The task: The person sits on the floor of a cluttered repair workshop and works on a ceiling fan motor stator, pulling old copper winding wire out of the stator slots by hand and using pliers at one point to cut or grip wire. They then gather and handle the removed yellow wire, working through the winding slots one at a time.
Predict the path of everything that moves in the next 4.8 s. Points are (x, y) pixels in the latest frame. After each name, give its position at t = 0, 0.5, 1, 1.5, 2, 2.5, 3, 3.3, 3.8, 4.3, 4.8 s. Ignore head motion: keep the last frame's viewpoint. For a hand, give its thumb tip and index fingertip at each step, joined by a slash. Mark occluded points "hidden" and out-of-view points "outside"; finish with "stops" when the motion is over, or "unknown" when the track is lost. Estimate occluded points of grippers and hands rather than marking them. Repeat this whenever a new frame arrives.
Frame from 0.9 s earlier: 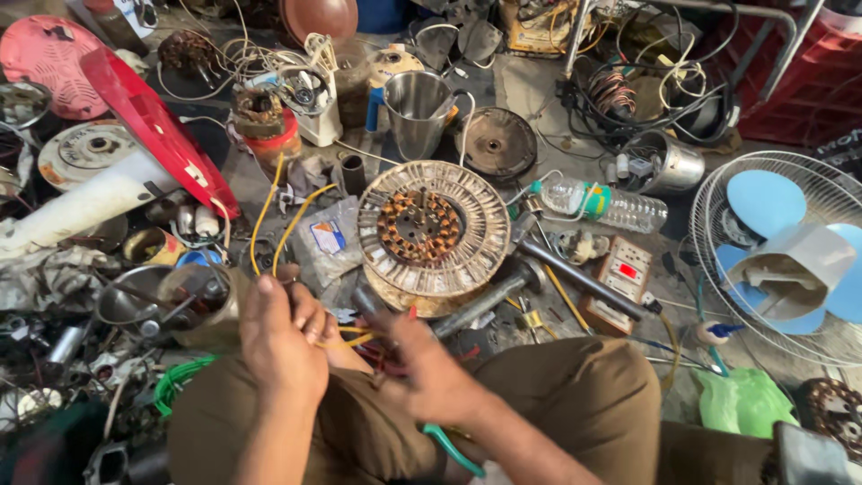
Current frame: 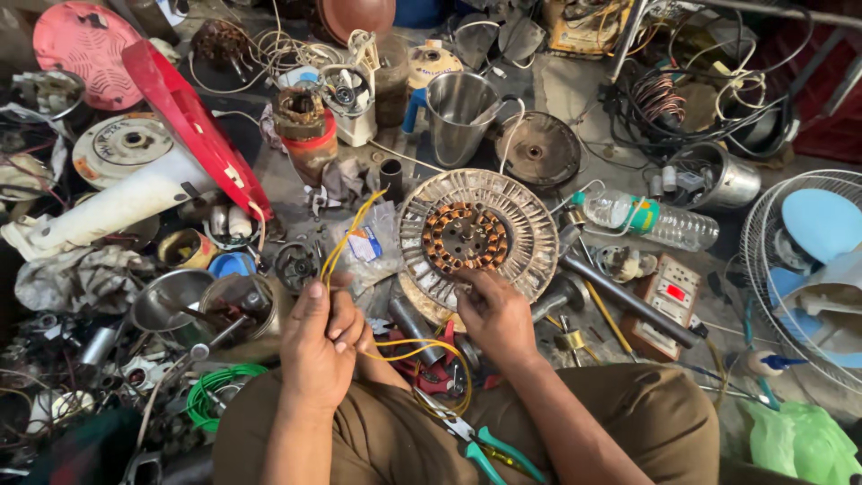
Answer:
yellow twin wire leads: (327, 273) (279, 296) (266, 316) (298, 310) (314, 320) (476, 366) (406, 276) (409, 279) (416, 277) (412, 277) (403, 274)
black plug with yellow cord: (698, 329) (703, 338) (708, 346) (726, 269) (705, 267) (698, 269) stops
left hand: (313, 290)/(347, 283) (270, 325)/(276, 301) (268, 307)/(287, 326) (274, 303)/(291, 319) (299, 330)/(317, 331) (467, 367)/(463, 361) (394, 294)/(393, 277) (400, 295)/(401, 277) (403, 295)/(403, 278) (399, 294)/(400, 278) (393, 291)/(392, 275)
right hand: (459, 293)/(458, 276) (701, 307)/(702, 291) (682, 331)/(702, 326) (700, 274)/(701, 260) (683, 264)/(685, 252) (496, 338)/(477, 351) (540, 260)/(540, 259) (525, 262)/(523, 260) (539, 261)/(535, 263) stops

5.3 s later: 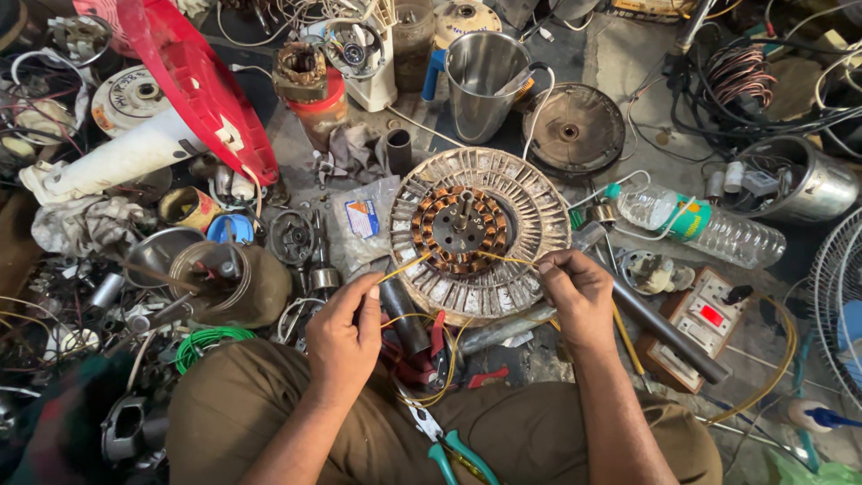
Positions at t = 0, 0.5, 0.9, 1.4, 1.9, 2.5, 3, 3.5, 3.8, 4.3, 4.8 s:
yellow twin wire leads: (395, 272) (398, 283) (392, 276) (390, 274) (407, 245) stops
left hand: (374, 290)/(378, 275) (374, 298)/(378, 283) (371, 298)/(373, 284) (370, 290)/(371, 279) (381, 255)/(385, 242) stops

